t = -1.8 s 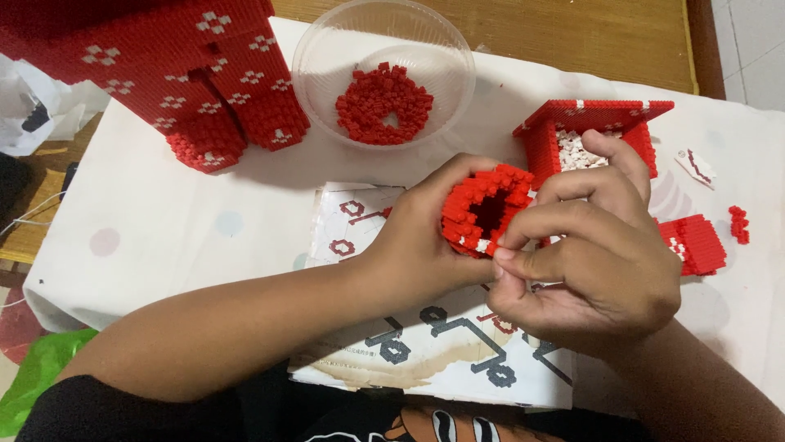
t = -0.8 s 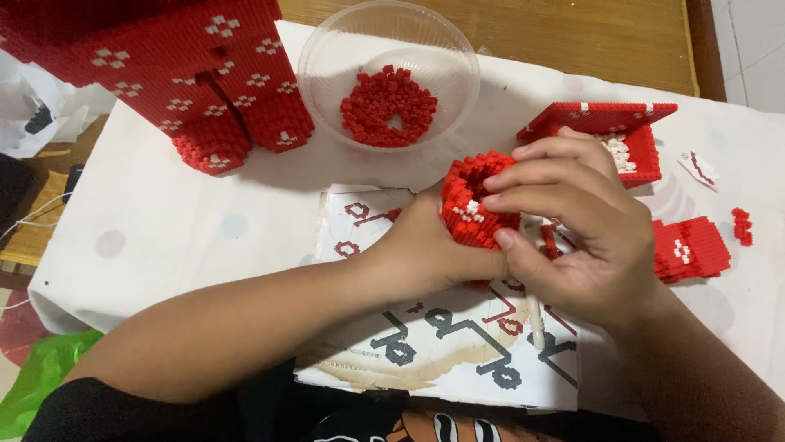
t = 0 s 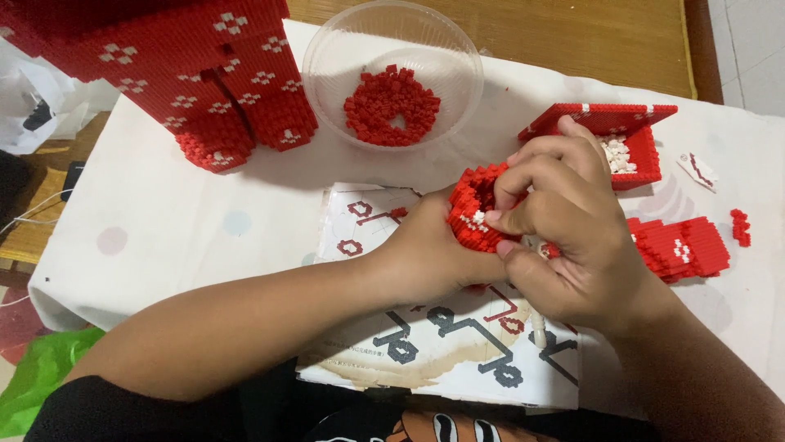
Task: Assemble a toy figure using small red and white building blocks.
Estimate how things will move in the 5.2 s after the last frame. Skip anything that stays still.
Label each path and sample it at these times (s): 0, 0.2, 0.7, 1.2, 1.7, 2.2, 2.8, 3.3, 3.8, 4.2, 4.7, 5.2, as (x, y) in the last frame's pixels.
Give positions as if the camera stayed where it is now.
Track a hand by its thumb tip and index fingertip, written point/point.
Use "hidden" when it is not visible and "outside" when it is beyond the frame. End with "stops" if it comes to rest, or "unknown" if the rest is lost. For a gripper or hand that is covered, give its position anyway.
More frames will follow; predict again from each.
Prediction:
hollow red block limb with white flowers: (481, 209) (481, 209) (480, 208) (489, 205) (499, 234) (505, 253) (498, 259) (502, 268) (506, 270) stops
hollow red block limb with white flowers: (677, 249) (677, 249) (677, 249) (677, 249) (677, 249) (650, 252) (610, 281) stops
left hand: (519, 259)/(491, 238) (516, 260)/(488, 241) (517, 262)/(489, 243) (536, 257)/(524, 226) (497, 193)/(508, 232) (505, 212)/(521, 257) (505, 213)/(521, 273) (510, 226)/(527, 272) (511, 227)/(532, 256) (505, 226)/(541, 259) (506, 219)/(543, 261) (511, 219)/(542, 260)
right hand: (507, 230)/(512, 236) (506, 234)/(511, 236) (507, 229)/(518, 240) (556, 201)/(539, 149) (602, 239)/(575, 201) (630, 282)/(644, 211) (568, 319)/(639, 238) (557, 331)/(615, 238) (565, 329)/(615, 234) (564, 332)/(616, 235) stops

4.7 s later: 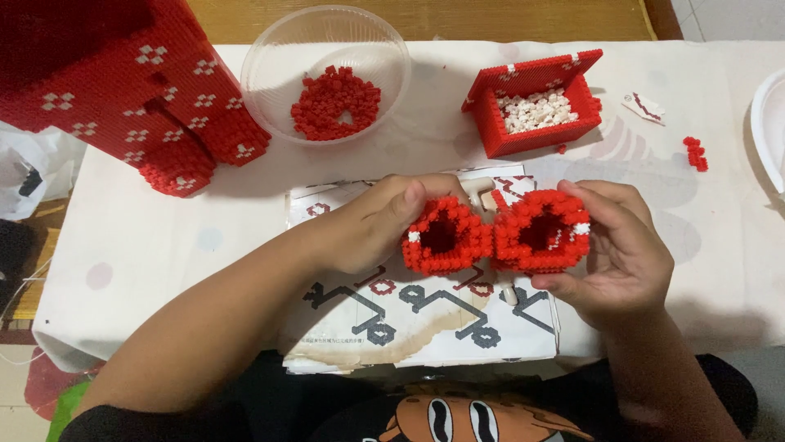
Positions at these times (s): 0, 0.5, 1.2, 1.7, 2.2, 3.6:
hollow red block limb with white flowers: (445, 236) (444, 237) (445, 236) (442, 184) (434, 179) (428, 208)
hollow red block limb with white flowers: (541, 232) (536, 231) (535, 231) (580, 179) (587, 185) (613, 137)
left hand: (414, 184)/(487, 223) (422, 183)/(486, 222) (426, 181)/(488, 222) (399, 116)/(476, 146) (390, 113)/(465, 139) (420, 275)/(471, 211)
right hand: (535, 287)/(572, 186) (534, 293)/(566, 187) (533, 287)/(566, 186) (579, 201)/(645, 147) (565, 182)/(592, 170) (360, 86)/(375, 79)

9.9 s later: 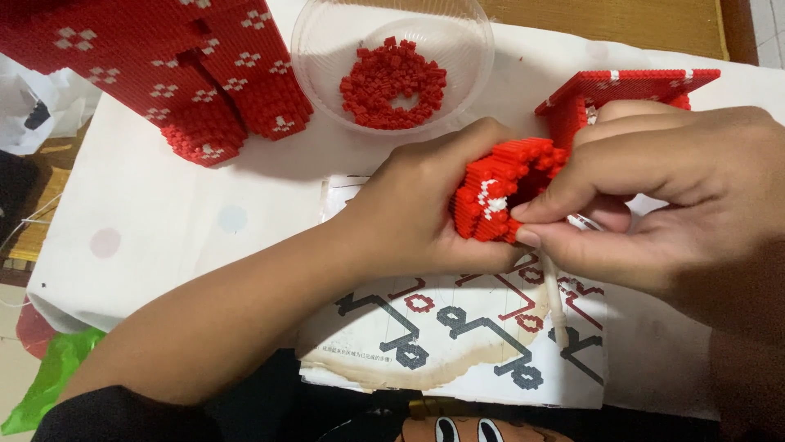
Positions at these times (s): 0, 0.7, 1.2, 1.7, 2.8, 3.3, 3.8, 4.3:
hollow red block limb with white flowers: (503, 190) (504, 203) (509, 214) (510, 214) (508, 214) (507, 201) stops
left hand: (515, 253)/(526, 169) (514, 268)/(517, 180) (536, 286)/(527, 214) (532, 284)/(526, 208) (534, 284)/(516, 210) (520, 270)/(519, 191) (532, 278)/(516, 205) (517, 270)/(524, 186)
right hand: (508, 224)/(523, 228) (521, 240)/(573, 256) (535, 248)/(526, 230) (532, 244)/(529, 230) (531, 245)/(534, 244) (532, 241)/(531, 227) (533, 237)/(536, 231) (526, 238)/(538, 246)

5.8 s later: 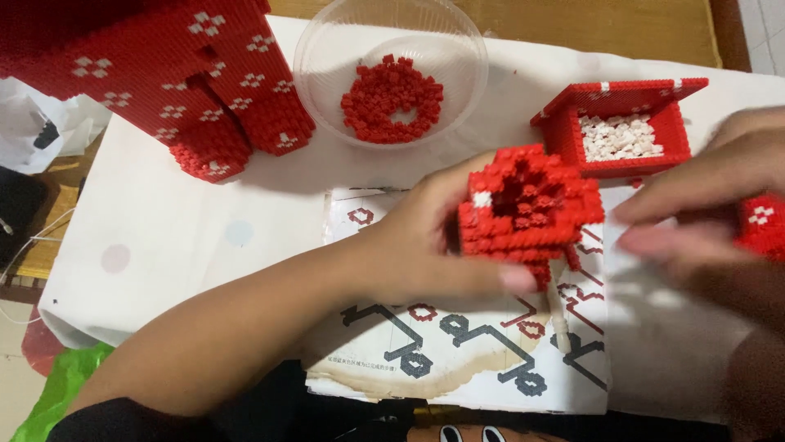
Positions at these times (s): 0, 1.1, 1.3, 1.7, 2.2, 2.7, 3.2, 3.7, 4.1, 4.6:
hollow red block limb with white flowers: (527, 209) (508, 178) (499, 181) (504, 176) (499, 173) (499, 165) (510, 180) (511, 181) (513, 182) (520, 192)
left hand: (530, 288)/(559, 189) (549, 263)/(537, 136) (530, 251)/(519, 150) (537, 246)/(517, 144) (534, 226)/(514, 142) (528, 215)/(488, 125) (531, 244)/(523, 136) (532, 251)/(519, 137) (528, 251)/(524, 142) (534, 256)/(523, 152)
right hand: (635, 240)/(620, 212) (550, 219)/(539, 165) (525, 221)/(513, 192) (519, 216)/(515, 200) (509, 215)/(541, 228) (513, 209)/(545, 238) (527, 222)/(522, 204) (535, 223)/(524, 197) (528, 227)/(522, 199) (541, 233)/(529, 213)

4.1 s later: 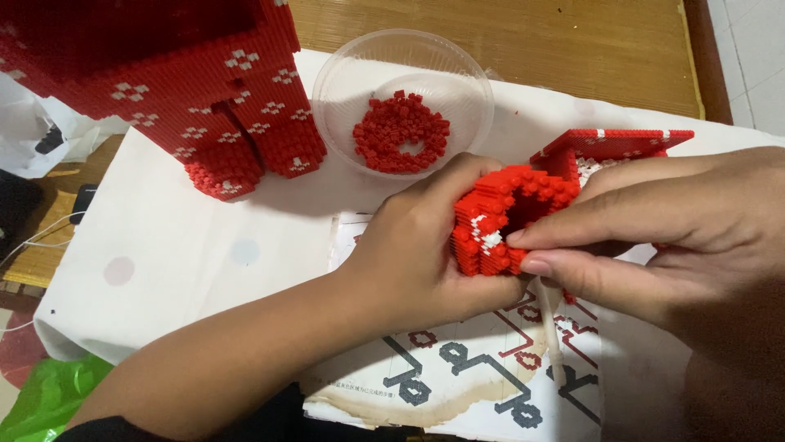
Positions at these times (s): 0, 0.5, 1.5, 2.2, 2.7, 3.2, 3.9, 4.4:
hollow red block limb with white flowers: (505, 220) (512, 228) (511, 241) stops
small red building block: (516, 255) (524, 267) (525, 273) (534, 271) stops
left hand: (517, 283)/(516, 183) (523, 288)/(515, 192) (522, 299)/(512, 213) (521, 300)/(516, 218) (523, 298)/(520, 216) (523, 296)/(516, 212) (519, 297)/(510, 216) (527, 295)/(519, 211)
right hand: (518, 262)/(513, 236) (530, 268)/(519, 249) (531, 275)/(533, 271) (542, 267)/(532, 255) (537, 275)/(530, 260) (534, 271)/(535, 263) (528, 270)/(535, 259) (529, 270)/(538, 269)

